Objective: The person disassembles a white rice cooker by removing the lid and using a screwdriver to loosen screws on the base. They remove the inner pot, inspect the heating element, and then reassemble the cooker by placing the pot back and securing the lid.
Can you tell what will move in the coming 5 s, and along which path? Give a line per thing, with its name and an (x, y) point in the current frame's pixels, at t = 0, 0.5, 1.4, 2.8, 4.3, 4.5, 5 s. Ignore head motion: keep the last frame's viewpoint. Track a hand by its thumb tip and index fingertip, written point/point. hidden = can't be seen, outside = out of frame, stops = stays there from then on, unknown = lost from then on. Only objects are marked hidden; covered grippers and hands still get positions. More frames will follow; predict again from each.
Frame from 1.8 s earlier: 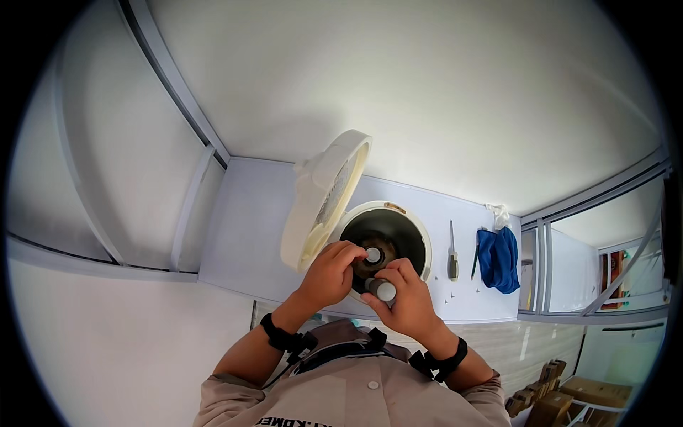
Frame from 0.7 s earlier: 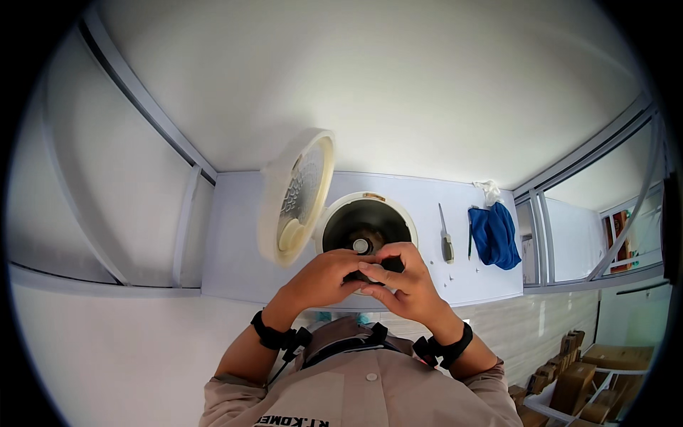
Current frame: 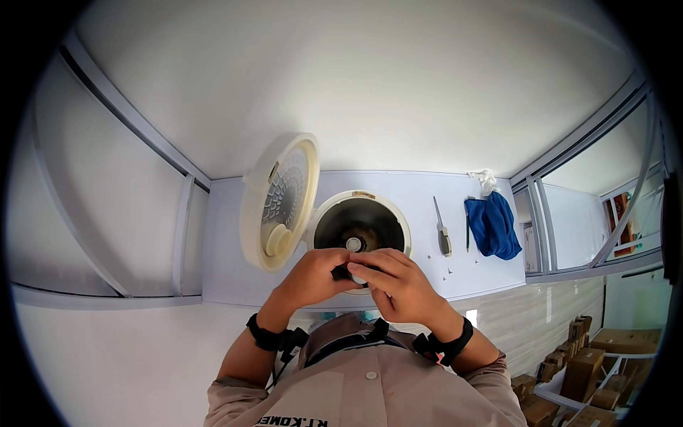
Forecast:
gray electric screwdriver: (353, 273) (358, 274) (356, 275) (358, 277) (416, 253) (416, 252) (420, 266)
left hand: (356, 285)/(359, 258) (354, 289)/(367, 257) (356, 281)/(360, 259) (361, 286)/(368, 254) (268, 236)/(243, 203) (285, 243)/(262, 204) (288, 246)/(266, 205)
right hand: (370, 281)/(353, 269) (366, 284)/(354, 265) (363, 283)/(351, 261) (370, 282)/(358, 267) (395, 225)/(401, 214) (393, 225)/(399, 214) (405, 215)/(411, 205)

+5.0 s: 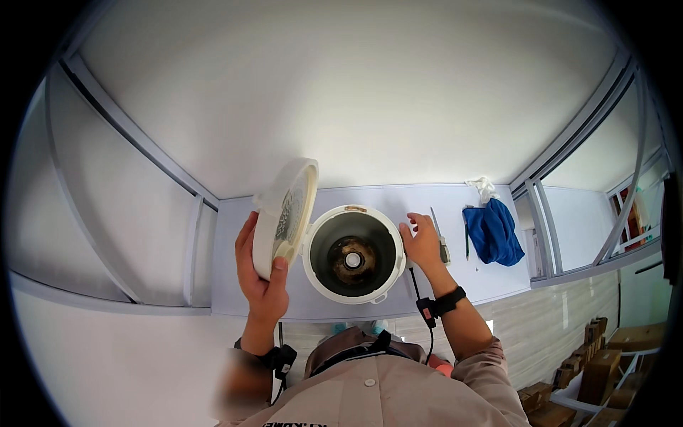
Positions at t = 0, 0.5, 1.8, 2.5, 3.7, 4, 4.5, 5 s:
white rice cooker with hinged lid: (351, 253) (343, 253) (348, 250) (356, 248) (336, 255) stops
small brown strip: (355, 209) (355, 207) (406, 238) hidden (409, 237) stops
left hand: (279, 256)/(260, 220) (289, 258)/(267, 223) (302, 265)/(280, 231) (344, 284)/(320, 249) (232, 216)/(229, 200) (229, 213)/(229, 197) (238, 221)/(232, 203) (233, 243)/(240, 221)
right hand: (401, 227)/(408, 217) (359, 211)/(360, 206) (409, 240)/(411, 241) (390, 244)/(389, 236) (372, 279)/(373, 274) (372, 278)/(375, 274) (369, 269)/(368, 261) (279, 278)/(270, 261)

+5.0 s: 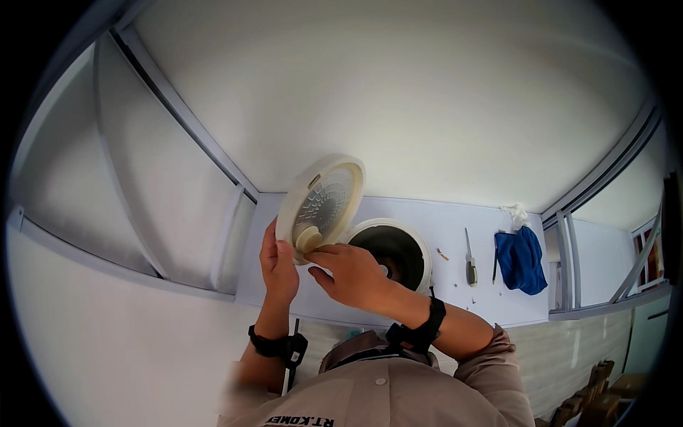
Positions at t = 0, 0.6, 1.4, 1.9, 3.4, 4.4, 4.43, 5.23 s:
white rice cooker with hinged lid: (378, 259) (377, 260) (380, 262) (383, 264) (390, 259) (387, 271) (388, 271) (391, 265)
left hand: (276, 236)/(285, 215) (274, 238)/(288, 219) (281, 237)/(289, 219) (275, 239)/(286, 220) (274, 226)/(283, 211) (279, 247)/(286, 225) (282, 248)/(288, 226) (395, 322)/(394, 303)
right hand: (316, 276)/(309, 258) (313, 264)/(310, 257) (319, 260)/(319, 255) (316, 260)/(315, 254) (318, 257)/(316, 254) (391, 233)/(389, 221) (390, 233)/(389, 219) (428, 282)/(440, 254)

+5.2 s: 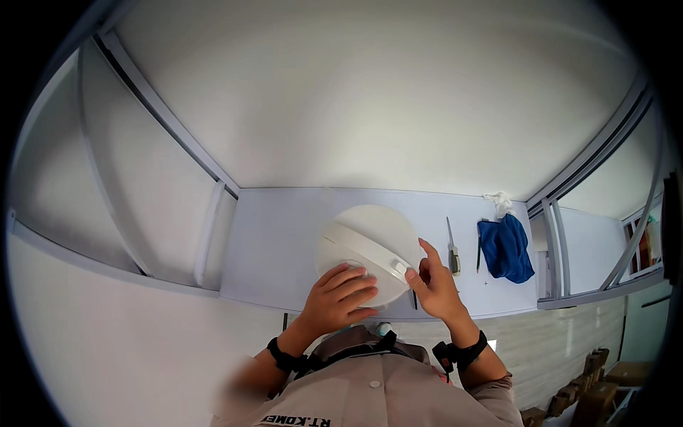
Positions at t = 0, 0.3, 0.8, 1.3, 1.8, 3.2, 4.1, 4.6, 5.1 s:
white rice cooker with hinged lid: (368, 254) (367, 255) (366, 257) (366, 254) (344, 242) (354, 242) (355, 245) (350, 251) (349, 250)
left hand: (375, 312)/(373, 292) (373, 312)/(375, 294) (375, 313)/(376, 294) (357, 305)/(351, 271) (323, 288)/(302, 246) (305, 248)/(312, 241) (366, 266)/(362, 233) (381, 255)/(380, 232) (380, 257)/(381, 235)
right hand: (407, 271)/(420, 242) (416, 260)/(419, 241) (417, 261)/(416, 237) (412, 254)/(399, 260) (393, 252)/(389, 246) (385, 269)/(410, 221) (378, 276)/(396, 226) (372, 286)/(390, 240) (385, 269)/(389, 244)

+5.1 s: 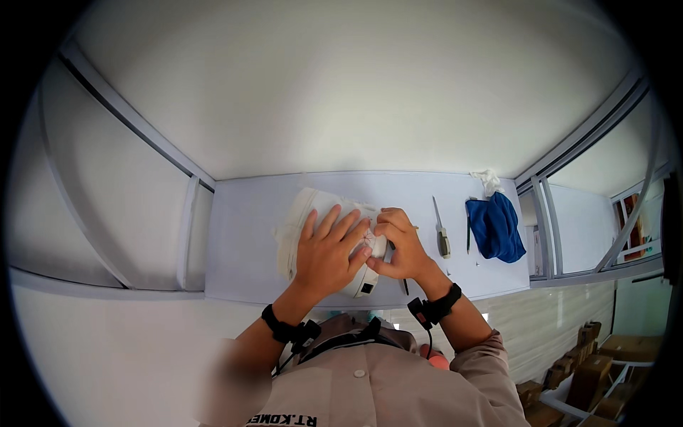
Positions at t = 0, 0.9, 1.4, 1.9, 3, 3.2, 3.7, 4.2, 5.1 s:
white rice cooker with hinged lid: (332, 241) (331, 241) (330, 243) (328, 242) (335, 233) (335, 233) (339, 233) stops
long screwdriver with olive handle: (441, 230) (441, 230) (441, 230) (441, 230) (449, 215) (450, 221) (417, 298) (409, 299) (404, 303)
left hand: (365, 246)/(365, 222) (364, 246)/(365, 226) (364, 246)/(365, 225) (366, 242)/(367, 222) (366, 257)/(364, 212) (366, 260)/(366, 210) (369, 259)/(377, 210) (373, 257)/(372, 208) (381, 267)/(379, 205)
right hand: (371, 258)/(374, 232) (370, 256)/(371, 245) (371, 254)/(372, 247) (375, 251)/(374, 250) (448, 228)/(454, 219) (461, 235)/(465, 222) (433, 310)/(436, 304) (415, 319)/(421, 303) (404, 322)/(408, 305)

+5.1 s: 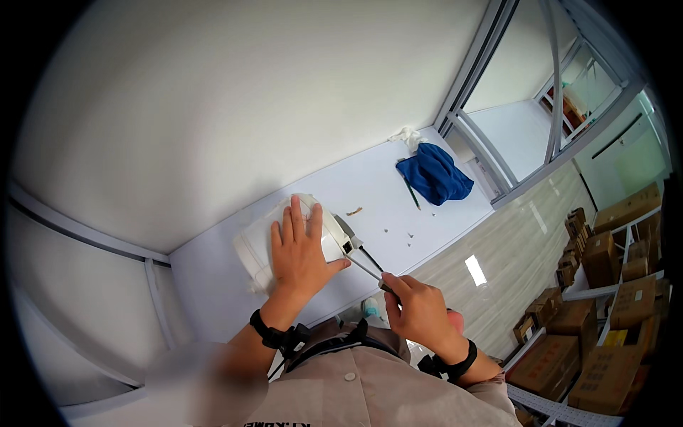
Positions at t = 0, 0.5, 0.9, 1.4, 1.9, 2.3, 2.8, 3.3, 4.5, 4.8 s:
long screwdriver with olive handle: (379, 280) (382, 273) (369, 273) (373, 270) (365, 275) (365, 276) (373, 268) stops
left hand: (345, 260)/(315, 205) (337, 264)/(321, 209) (324, 265)/(311, 206) (317, 260)/(297, 198) (314, 259)/(295, 196) (319, 260)/(297, 195) (319, 259)/(296, 195) (321, 262)/(303, 199) stops
right hand: (389, 296)/(385, 280) (393, 286)/(382, 270) (379, 291)/(368, 270) (381, 282)/(370, 269) (367, 291)/(363, 275) (368, 292)/(365, 273) (379, 283)/(370, 268) stops

